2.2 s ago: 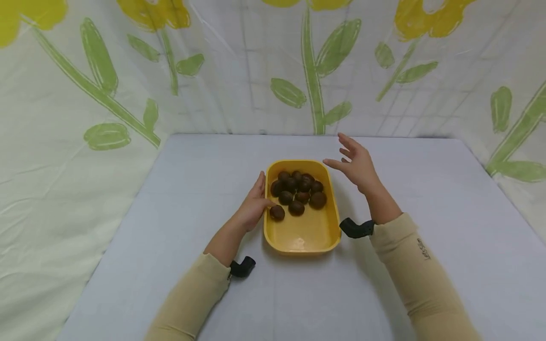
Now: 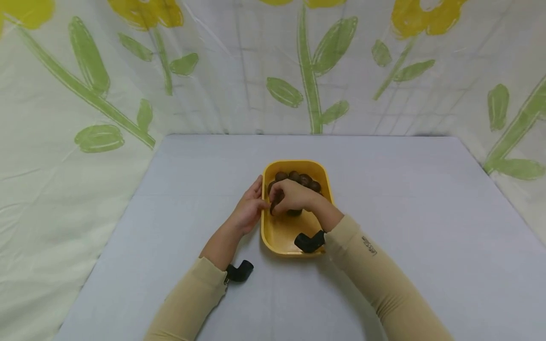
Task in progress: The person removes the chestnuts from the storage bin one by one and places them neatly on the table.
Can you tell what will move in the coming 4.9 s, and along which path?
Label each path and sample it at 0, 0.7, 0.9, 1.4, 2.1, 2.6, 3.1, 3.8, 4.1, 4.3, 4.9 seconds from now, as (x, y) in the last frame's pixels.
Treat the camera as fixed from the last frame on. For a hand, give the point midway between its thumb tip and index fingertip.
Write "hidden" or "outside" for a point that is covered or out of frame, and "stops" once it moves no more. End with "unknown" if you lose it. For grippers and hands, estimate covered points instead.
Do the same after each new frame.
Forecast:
brown chestnut: (276, 208) (297, 175) (313, 167) (344, 173) (345, 179) stops
right hand: (268, 208) (293, 173) (308, 166) (339, 171) (340, 177) (341, 178) (341, 155) (293, 162) (277, 173) (270, 176) (264, 187)

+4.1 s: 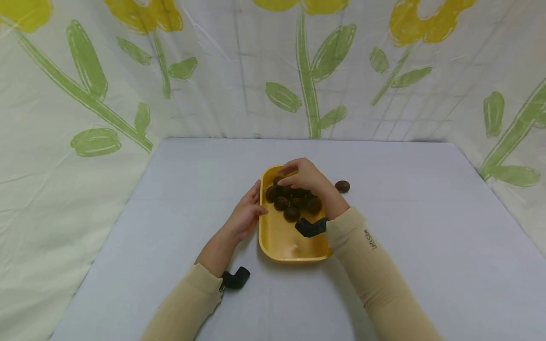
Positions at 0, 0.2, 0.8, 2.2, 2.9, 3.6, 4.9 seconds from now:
brown chestnut: (271, 194) (271, 194) (271, 195) (285, 175) (324, 163) (361, 170) (369, 183)
right hand: (275, 177) (269, 181) (263, 191) (278, 175) (318, 161) (356, 170) (365, 181)

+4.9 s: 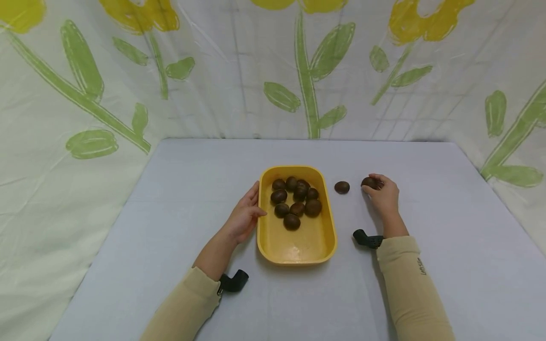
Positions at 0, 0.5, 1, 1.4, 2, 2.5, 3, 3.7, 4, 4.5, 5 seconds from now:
brown chestnut: (278, 185) (278, 185) (278, 185) (278, 185) (278, 185) (278, 185) (278, 185) (274, 186) (273, 185) (274, 177) (287, 170)
right hand: (364, 181) (366, 180) (366, 184) (365, 168) (322, 151) (287, 161) (275, 169) (265, 186) (264, 187) (266, 177) (281, 169)

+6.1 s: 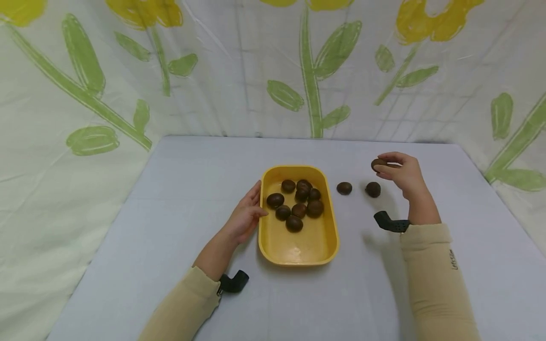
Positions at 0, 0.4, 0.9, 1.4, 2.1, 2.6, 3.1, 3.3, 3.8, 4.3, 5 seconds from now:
brown chestnut: (378, 165) (395, 173) (405, 184) (406, 189) stops
right hand: (373, 162) (391, 169) (400, 181) (401, 186) (399, 187) (397, 174) (367, 163) (351, 159) (317, 160) (290, 165) (278, 177)

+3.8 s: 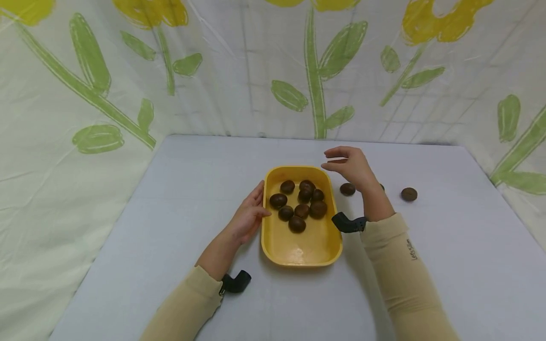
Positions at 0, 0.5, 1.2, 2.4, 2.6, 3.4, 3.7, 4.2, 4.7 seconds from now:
brown chestnut: (288, 187) (288, 187) (288, 187) (281, 186) (282, 179) (324, 160) (349, 160) (374, 164) (404, 172)
right hand: (321, 160) (294, 166) (281, 177) (277, 187) (278, 181) (323, 161) (348, 159) (371, 163) (401, 170)

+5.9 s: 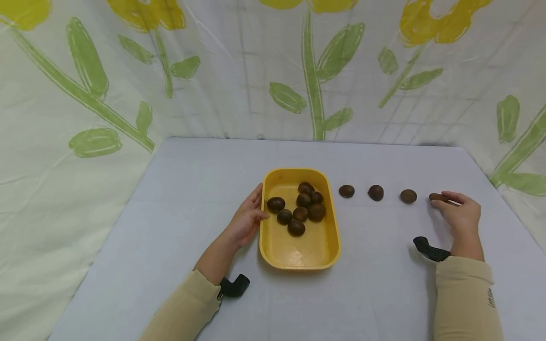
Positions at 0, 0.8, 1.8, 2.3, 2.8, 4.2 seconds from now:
right hand: (431, 198) (432, 200) (426, 179) (392, 170) (352, 168) (276, 184)

